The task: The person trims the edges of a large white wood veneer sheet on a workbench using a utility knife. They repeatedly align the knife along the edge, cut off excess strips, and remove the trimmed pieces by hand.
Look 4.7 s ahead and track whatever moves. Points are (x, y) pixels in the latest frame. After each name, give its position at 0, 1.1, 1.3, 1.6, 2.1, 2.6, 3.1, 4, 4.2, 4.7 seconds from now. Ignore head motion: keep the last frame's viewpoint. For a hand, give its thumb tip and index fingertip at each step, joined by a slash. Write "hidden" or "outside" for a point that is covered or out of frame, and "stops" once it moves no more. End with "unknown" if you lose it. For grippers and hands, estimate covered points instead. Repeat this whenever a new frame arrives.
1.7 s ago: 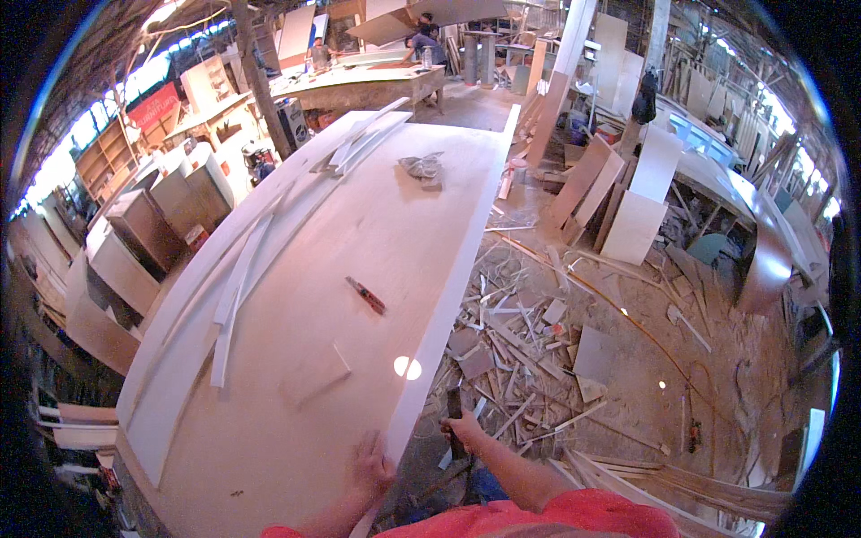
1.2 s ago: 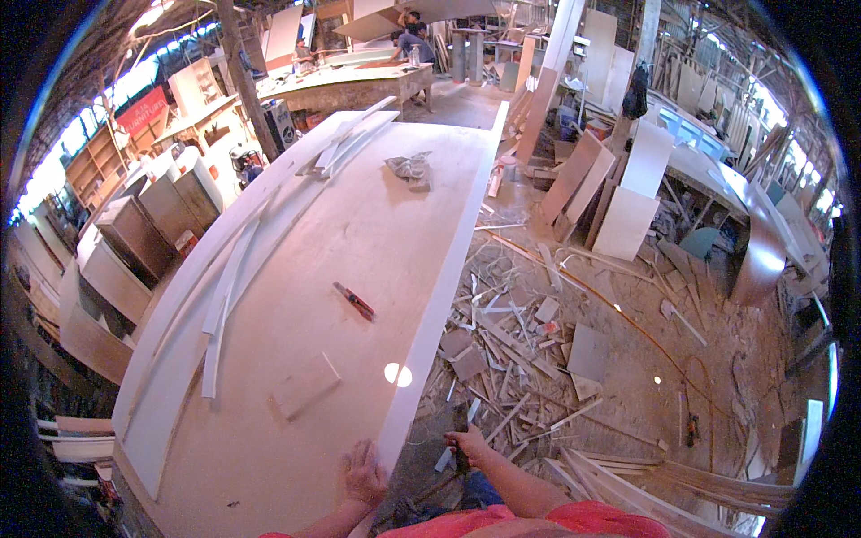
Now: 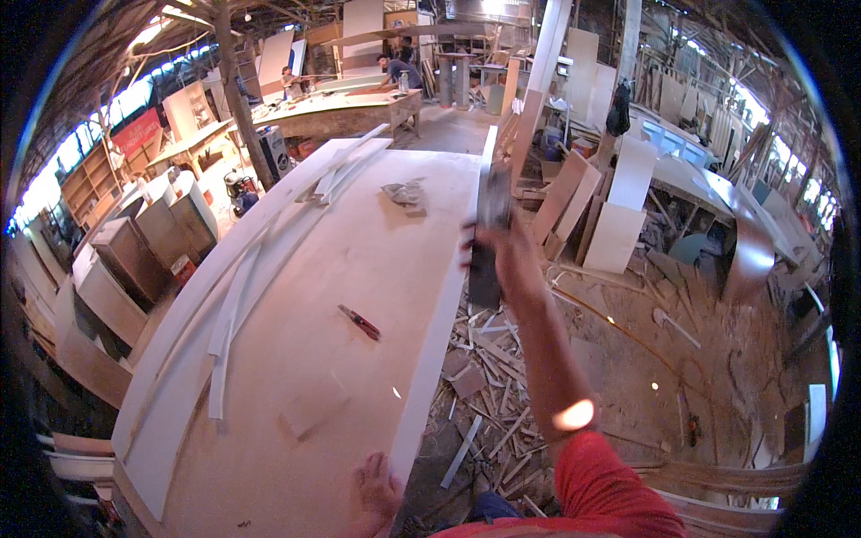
small dark hand plane: (488, 239) (488, 437) (487, 436) (485, 437) (488, 438) (487, 439) (485, 437) (484, 444) stops
right hand: (478, 234)/(476, 216) (478, 425)/(481, 419) (476, 422)/(480, 417) (474, 422)/(478, 416) (476, 424)/(480, 415) (475, 426)/(479, 418) (474, 424)/(477, 420) (472, 429)/(475, 426) stops

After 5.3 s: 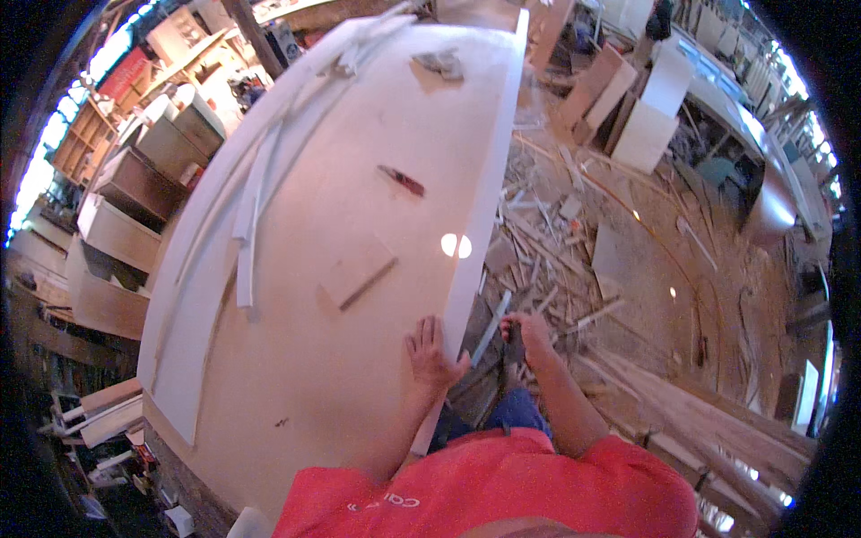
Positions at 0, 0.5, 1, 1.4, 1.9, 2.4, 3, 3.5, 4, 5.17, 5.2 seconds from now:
small dark hand plane: (514, 344) (472, 366) (464, 343) (466, 325) (464, 318) (466, 320) (472, 301) (470, 298) (478, 259) (493, 195) (493, 191)
long white veneered strip: (487, 191) (461, 286) (460, 290) (459, 283) (458, 280) (459, 278) (462, 274) (459, 274) (459, 270) (471, 222) (471, 223)
left hand: (462, 353)/(436, 319) (452, 341)/(433, 315) (442, 340)/(433, 318) (440, 341)/(431, 318) (436, 345)/(428, 320) (438, 345)/(429, 321) (438, 345)/(429, 322) (437, 346)/(428, 322) (436, 346)/(428, 322) (429, 362)/(421, 336) (429, 363)/(422, 336)
right hand: (512, 312)/(505, 317) (480, 338)/(469, 340) (461, 334)/(470, 317) (460, 322)/(473, 306) (458, 317)/(471, 303) (461, 318)/(471, 304) (465, 303)/(477, 290) (465, 298)/(477, 287) (474, 261)/(476, 254) (488, 187)/(486, 188) (489, 184)/(486, 187)

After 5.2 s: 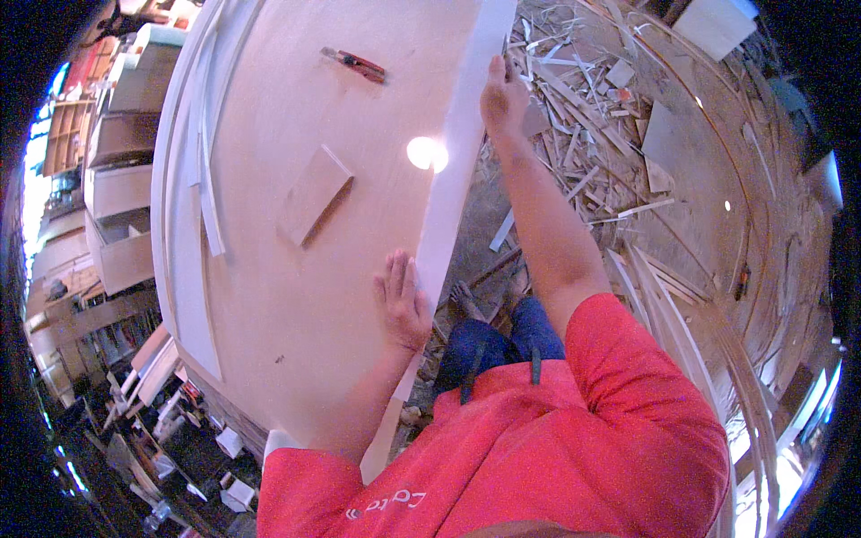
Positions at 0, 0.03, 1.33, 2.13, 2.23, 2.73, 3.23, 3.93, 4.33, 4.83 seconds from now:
small dark hand plane: (507, 67) (508, 62) (478, 182) (486, 157) (488, 146) (493, 134) (479, 169) (495, 104) (516, 51) (529, 28)
long white veneered strip: (467, 114) (467, 115) (473, 113) (474, 113) (474, 112) (474, 107) (474, 108) (476, 86) (483, 82) (490, 68)
left hand: (418, 294)/(409, 262) (418, 295)/(409, 262) (447, 171)/(445, 134) (453, 171)/(448, 136) (453, 170)/(448, 137) (452, 170)/(448, 138) (449, 171)/(447, 141) (451, 172)/(447, 140) (452, 174)/(450, 144) (456, 183)/(455, 151)
right hand: (498, 57)/(498, 57) (499, 53)/(498, 54) (470, 186)/(487, 162) (476, 160)/(492, 141) (479, 147)/(494, 127) (482, 137)/(498, 120) (472, 175)/(490, 153) (488, 107)/(501, 97) (510, 50)/(508, 47) (521, 22)/(518, 23)

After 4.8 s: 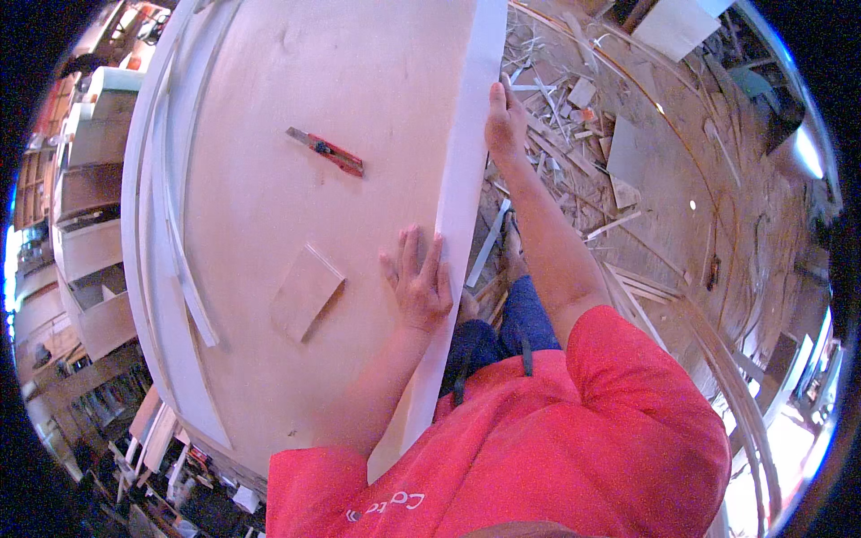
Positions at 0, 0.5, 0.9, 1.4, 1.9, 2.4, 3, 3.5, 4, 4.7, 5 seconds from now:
small dark hand plane: (504, 89) (508, 68) (493, 175) (553, 181) (517, 124) (485, 88) (489, 68) (491, 38) (497, 10) outside outside
long white veneered strip: (467, 141) (456, 147) (448, 151) (451, 137) (454, 130) (447, 126) (454, 117) (457, 110) (464, 96) (473, 79) (481, 77)
right hand: (498, 85)/(492, 81) (507, 56)/(505, 53) (493, 169)/(489, 164) (568, 152)/(545, 169) (521, 117)/(510, 120) (477, 88)/(490, 77) (483, 68)/(493, 62) (484, 35)/(490, 36) (492, 5)/(497, 5) outside outside

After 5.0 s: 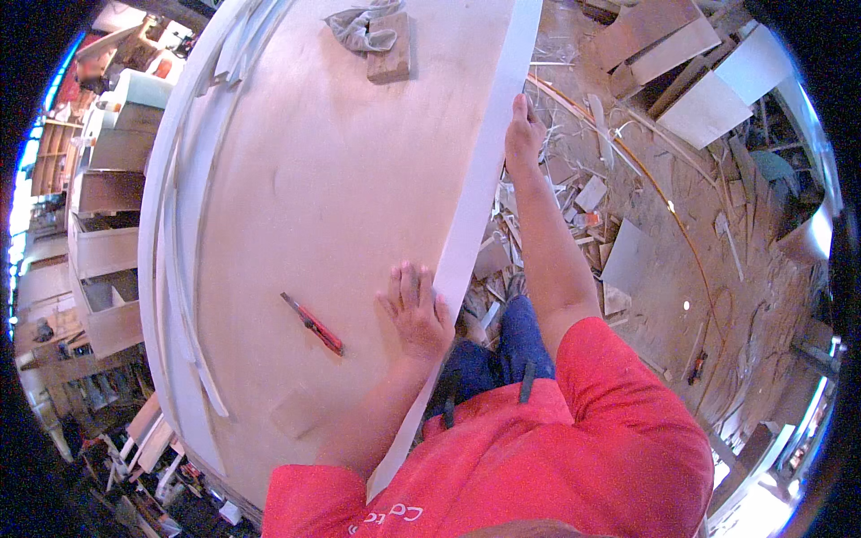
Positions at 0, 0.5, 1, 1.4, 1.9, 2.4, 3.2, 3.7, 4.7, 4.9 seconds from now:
small dark hand plane: (527, 105) (527, 63) (530, 38) (568, 193) (577, 201) (530, 142) (505, 118) (508, 106) (525, 35) (526, 34)
long white veneered strip: (464, 239) (462, 222) (450, 225) (452, 211) (463, 193) (464, 186) (464, 192) (464, 188) (467, 175) (469, 169)
left hand: (440, 301)/(426, 272) (429, 320)/(414, 289) (422, 326)/(406, 295) (429, 250)/(395, 224) (502, 89)/(489, 67) (488, 76)/(486, 57) (481, 85)/(479, 70) (482, 87)/(480, 72) (491, 90)/(486, 71) (491, 90)/(485, 71)
right hand: (521, 96)/(511, 94) (521, 57)/(513, 62) (524, 32)/(519, 42) (565, 165)/(557, 182) (578, 179)/(562, 193) (536, 131)/(523, 138) (498, 122)/(509, 111) (501, 109)/(513, 97) (525, 32)/(525, 31) (525, 31)/(528, 28)

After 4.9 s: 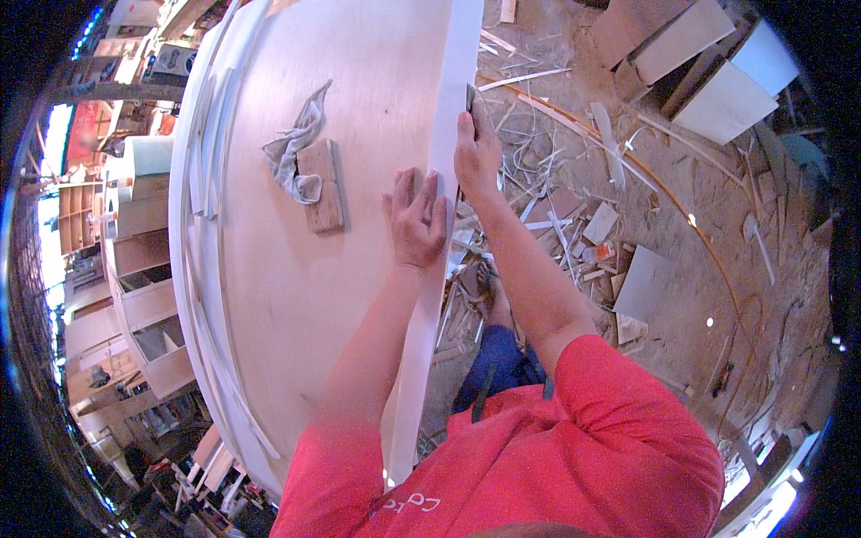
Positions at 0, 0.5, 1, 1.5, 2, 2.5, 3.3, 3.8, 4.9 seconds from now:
small dark hand plane: (471, 112) (473, 107) (469, 108) (468, 109) (476, 93) (482, 57) (497, 7) (485, 17) (500, 27)
long white veneered strip: (426, 293) (428, 298) (428, 304) (425, 304) (426, 296) (428, 297) (454, 220) (446, 196) (472, 80)
left hand: (439, 201)/(431, 175) (457, 216)/(433, 179) (456, 217)/(430, 176) (452, 217)/(428, 177) (454, 219)/(432, 177) (453, 222)/(431, 180) (463, 231)/(442, 188) (460, 233)/(429, 196) (483, 74)/(467, 49)
right hand: (467, 114)/(476, 98) (466, 112)/(471, 104) (465, 112)/(474, 96) (466, 114)/(467, 104) (474, 94)/(479, 81) (474, 52)/(474, 54) outside/(485, 2) (476, 12)/(478, 17) (488, 17)/(486, 24)

